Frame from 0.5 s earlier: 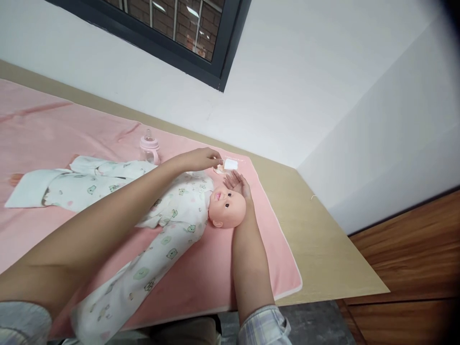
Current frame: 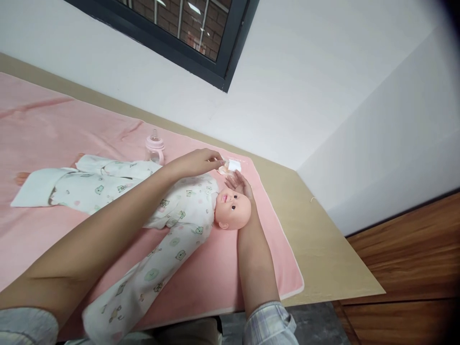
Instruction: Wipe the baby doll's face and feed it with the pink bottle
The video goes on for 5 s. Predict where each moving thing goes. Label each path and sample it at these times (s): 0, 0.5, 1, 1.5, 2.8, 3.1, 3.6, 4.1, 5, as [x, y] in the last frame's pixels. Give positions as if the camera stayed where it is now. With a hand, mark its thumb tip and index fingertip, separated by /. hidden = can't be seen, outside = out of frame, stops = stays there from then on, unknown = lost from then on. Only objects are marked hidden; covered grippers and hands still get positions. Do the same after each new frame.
white folded wipe: [234, 166] [241, 164] [238, 157] hidden [210, 193] [212, 193] [216, 191] [214, 192] [210, 196]
left hand: [226, 164]/[222, 168] [222, 164]/[214, 171] [232, 152]/[228, 168] unknown
right hand: [240, 176]/[237, 171] [248, 174]/[244, 167] [249, 164]/[243, 160] [247, 168]/[240, 164] [235, 182]/[231, 177] stops

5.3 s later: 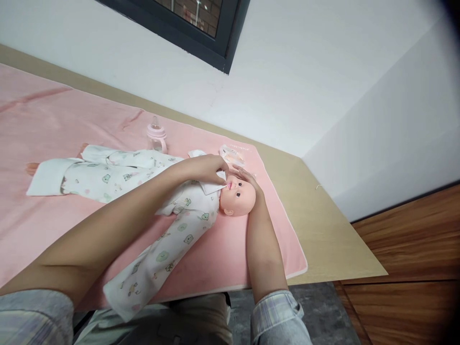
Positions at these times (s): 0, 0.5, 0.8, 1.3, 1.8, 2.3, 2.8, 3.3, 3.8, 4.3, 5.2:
white folded wipe: [213, 184] [215, 187] [216, 187] [222, 180] [224, 182] [224, 183] [216, 186] [216, 188] [217, 183] [221, 178] [223, 178]
left hand: [224, 184]/[223, 185] [224, 186]/[224, 189] [226, 187]/[227, 190] [228, 177]/[229, 181] [229, 178]/[232, 183] [228, 181]/[231, 186] [226, 185]/[227, 188] [224, 187]/[228, 189] [222, 183]/[223, 184] [225, 177]/[226, 181] [228, 178]/[231, 181]

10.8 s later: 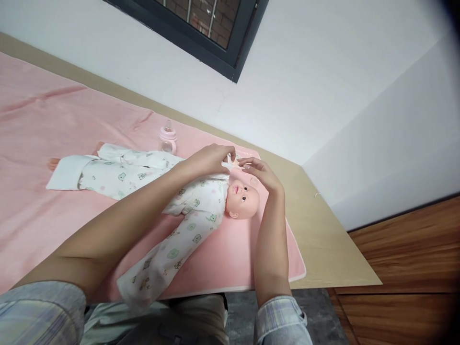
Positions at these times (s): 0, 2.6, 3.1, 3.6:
white folded wipe: [229, 163] [241, 161] stops
pink baby bottle: [168, 138] [169, 138] [175, 129] [208, 132]
left hand: [225, 170]/[231, 162] [176, 149]/[165, 134] [182, 133]/[171, 116] [210, 142]/[209, 121]

